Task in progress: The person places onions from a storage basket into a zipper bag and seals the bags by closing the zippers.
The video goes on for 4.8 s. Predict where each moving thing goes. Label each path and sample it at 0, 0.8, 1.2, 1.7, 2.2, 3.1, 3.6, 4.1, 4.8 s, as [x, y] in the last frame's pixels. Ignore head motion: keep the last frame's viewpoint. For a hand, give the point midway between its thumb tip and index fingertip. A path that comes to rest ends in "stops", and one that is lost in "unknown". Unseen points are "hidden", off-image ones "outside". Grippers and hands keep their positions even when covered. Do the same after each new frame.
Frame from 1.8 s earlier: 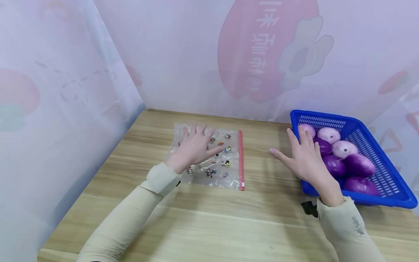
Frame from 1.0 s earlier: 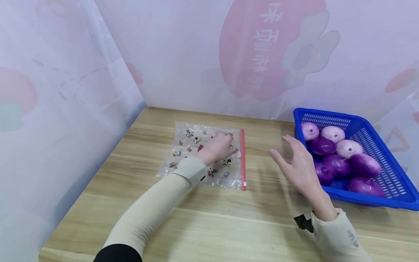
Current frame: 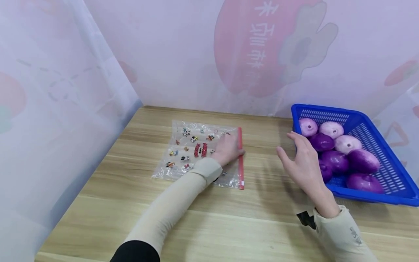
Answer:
clear printed zipper bag with red seal: [202, 154] [201, 155] [198, 155] [198, 155] [197, 155] [200, 152] [202, 152] [205, 150] [210, 148]
left hand: [235, 149] [236, 154] [234, 151] [231, 147] [228, 149] [234, 148] [220, 143] [207, 139] [203, 137]
right hand: [277, 141] [266, 145] [260, 149] [249, 150] [233, 151] [229, 144] [228, 144] [233, 142] [238, 144]

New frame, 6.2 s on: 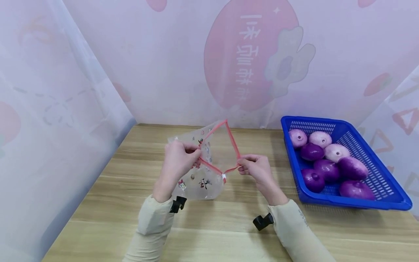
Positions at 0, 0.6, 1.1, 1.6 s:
right hand: [232, 159] [234, 155] [267, 143] [306, 150]

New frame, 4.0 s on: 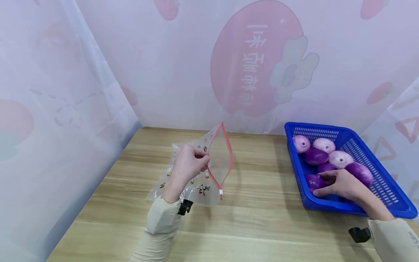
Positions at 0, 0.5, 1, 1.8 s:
purple onion: [316, 184] [319, 175] [322, 170] [322, 157]
right hand: [310, 184] [317, 176] [323, 168] [322, 156]

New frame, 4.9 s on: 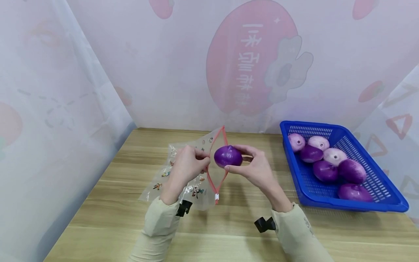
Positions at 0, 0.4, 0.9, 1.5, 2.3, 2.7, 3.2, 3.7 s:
clear printed zipper bag with red seal: [194, 171] [194, 171] [195, 171] [195, 171] [195, 165] [193, 168] [196, 169] [196, 163]
purple onion: [228, 156] [227, 160] [225, 163] [222, 164] [214, 157] [213, 161] [217, 166] [213, 154]
left hand: [205, 161] [206, 162] [207, 161] [207, 160] [198, 148] [198, 150] [203, 153] [197, 144]
right hand: [223, 157] [221, 161] [220, 163] [218, 163] [228, 153] [239, 152] [260, 151] [286, 150]

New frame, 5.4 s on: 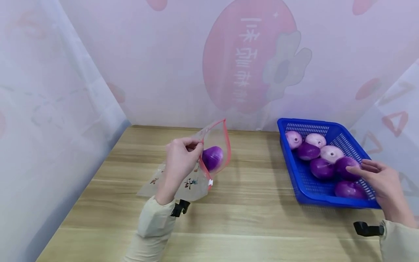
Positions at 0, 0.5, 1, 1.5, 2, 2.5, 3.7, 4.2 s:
large purple onion: [348, 168] [346, 169] [345, 168] [341, 167] [340, 167] [341, 166] [339, 153] [330, 148]
right hand: [349, 162] [349, 162] [344, 164] [340, 167] [340, 166] [340, 166] [340, 154] [333, 151]

